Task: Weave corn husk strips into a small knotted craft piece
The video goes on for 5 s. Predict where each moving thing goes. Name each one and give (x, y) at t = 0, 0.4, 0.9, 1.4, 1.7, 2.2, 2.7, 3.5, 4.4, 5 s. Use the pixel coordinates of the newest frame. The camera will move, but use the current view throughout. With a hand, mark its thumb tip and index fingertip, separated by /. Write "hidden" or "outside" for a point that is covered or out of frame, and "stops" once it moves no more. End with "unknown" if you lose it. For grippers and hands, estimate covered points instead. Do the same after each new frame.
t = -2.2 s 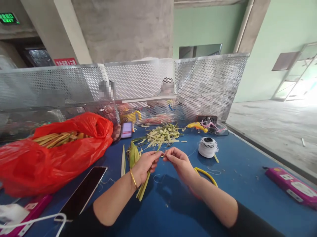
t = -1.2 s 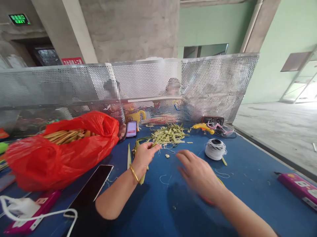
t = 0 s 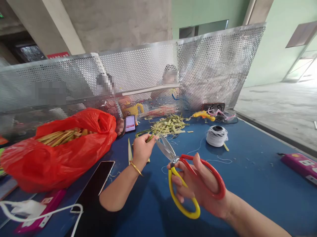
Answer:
red and yellow scissors: (187, 175) (185, 173) (184, 168) (182, 156) (176, 171) stops
tied bunch of corn husk strips: (148, 142) (149, 142) (151, 143) (151, 162) (153, 169) (160, 169) (182, 131) (163, 147) (165, 143) (163, 143)
left hand: (156, 137)/(156, 142) (158, 139)/(158, 143) (159, 141)/(158, 146) (165, 140)/(157, 145) (166, 142)/(159, 150) (157, 146)/(162, 144) (163, 150)/(167, 149) (175, 159)/(178, 164) (173, 163)/(177, 163) (166, 152)/(172, 154)
right hand: (196, 152)/(175, 169) (192, 149)/(167, 166) (182, 150)/(168, 164) (182, 152)/(181, 152) (157, 147)/(162, 155) (173, 145)/(166, 139) (176, 139)/(175, 135) (166, 151)/(168, 153) (166, 152)/(169, 155) (168, 149)/(167, 150)

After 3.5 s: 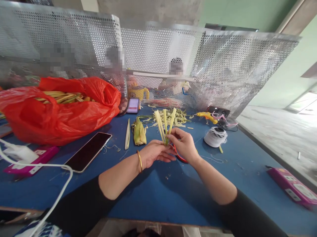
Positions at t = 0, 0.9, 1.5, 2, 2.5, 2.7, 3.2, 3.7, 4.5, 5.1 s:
tied bunch of corn husk strips: (165, 132) (167, 129) (166, 129) (158, 134) (166, 139) (163, 137) (162, 137) (158, 136) (162, 138) (161, 139)
left hand: (174, 146)/(175, 150) (171, 149)/(175, 149) (166, 138)/(172, 141) (160, 133)/(164, 134) (169, 141)/(173, 144) (164, 136)/(168, 137) (164, 136)/(167, 138) (158, 132)/(161, 131) (169, 138)/(168, 139) (167, 140)/(167, 140)
right hand: (168, 135)/(168, 138) (166, 137)/(168, 140) (169, 135)/(168, 135) (161, 148)/(159, 151) (170, 133)/(172, 136) (172, 132)/(173, 133) (170, 132)/(172, 134) (171, 136)/(169, 137) (167, 137)/(167, 134) (166, 138)/(166, 139)

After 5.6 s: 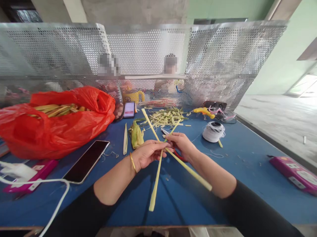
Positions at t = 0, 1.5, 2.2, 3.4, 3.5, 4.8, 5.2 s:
tied bunch of corn husk strips: (163, 145) (149, 133) (159, 139) (157, 137) (157, 137) (154, 135) (159, 135)
left hand: (169, 144)/(171, 146) (151, 131)/(154, 131) (165, 135)/(166, 138) (164, 137)/(161, 137) (165, 138)/(163, 138) (159, 134)/(157, 134) (161, 136)/(161, 136)
right hand: (163, 136)/(169, 141) (155, 160)/(160, 153) (164, 139)/(161, 140) (162, 145)/(158, 147) (162, 145)/(158, 146) (161, 142)/(164, 148) (173, 126)/(170, 128)

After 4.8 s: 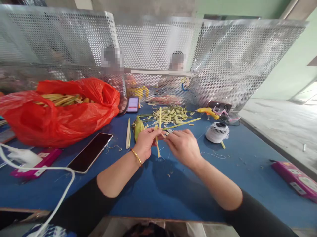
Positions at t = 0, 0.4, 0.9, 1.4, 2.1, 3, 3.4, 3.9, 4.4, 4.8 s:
tied bunch of corn husk strips: (159, 131) (164, 132) (165, 133) (165, 134) (166, 134) (165, 135) (169, 142) (177, 155) (173, 148) (166, 138)
left hand: (164, 131)/(162, 131) (166, 133)/(165, 133) (169, 135)/(167, 135) (168, 136)/(168, 138) (170, 137)/(169, 138) (174, 138)/(169, 141) (173, 147)/(174, 150) (178, 162)/(179, 166) (181, 153)/(177, 162) (174, 139)/(172, 144)
right hand: (165, 139)/(168, 145) (179, 124)/(176, 125) (174, 134)/(178, 144) (172, 137)/(175, 145) (174, 134)/(174, 140) (169, 136)/(170, 140) (168, 137)/(168, 140) (177, 128)/(179, 131) (177, 126)/(178, 129) (183, 122)/(185, 121)

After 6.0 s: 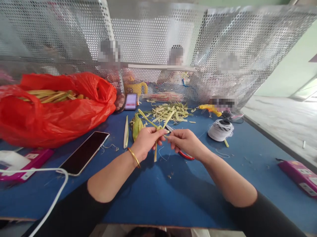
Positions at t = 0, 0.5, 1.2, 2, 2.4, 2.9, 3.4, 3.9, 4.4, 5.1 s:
tied bunch of corn husk strips: (160, 130) (165, 135) (170, 142) (156, 134) (159, 132) (156, 130) (157, 130) (163, 134) (169, 141) (173, 146)
left hand: (167, 130)/(165, 136) (173, 136)/(168, 143) (178, 150)/(175, 156) (166, 129)/(165, 134) (168, 131)/(167, 132) (162, 126)/(164, 128) (164, 127)/(164, 131) (171, 130)/(168, 138) (177, 139)/(173, 147) (183, 154)/(182, 163)
right hand: (164, 138)/(170, 145) (168, 129)/(172, 138) (166, 135)/(170, 141) (161, 148)/(156, 147) (163, 147)/(161, 150) (162, 152)/(156, 148) (165, 140)/(169, 146) (170, 127)/(170, 136) (171, 128)/(179, 139) (167, 135)/(172, 139)

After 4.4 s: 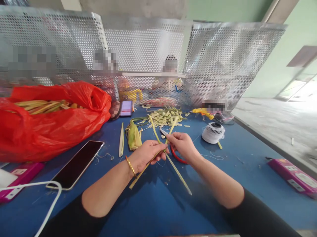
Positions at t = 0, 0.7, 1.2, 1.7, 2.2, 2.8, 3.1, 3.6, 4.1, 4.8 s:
tied bunch of corn husk strips: (164, 147) (168, 152) (162, 143) (158, 139) (158, 135) (156, 134) (157, 136) (164, 143) (166, 148) (169, 155)
left hand: (172, 144)/(168, 153) (178, 158)/(178, 168) (167, 139)/(168, 147) (162, 135)/(165, 141) (163, 135)/(165, 134) (157, 132)/(161, 133) (159, 133)/(161, 136) (169, 140)/(166, 145) (172, 150)/(169, 154) (175, 155)/(174, 162)
right hand: (165, 133)/(173, 144) (161, 140)/(167, 145) (165, 132)/(168, 144) (178, 124)/(176, 129) (158, 145)/(160, 153) (167, 135)/(167, 138) (166, 139)/(168, 146) (164, 133)/(168, 141) (162, 138)/(165, 145) (162, 142)/(168, 144)

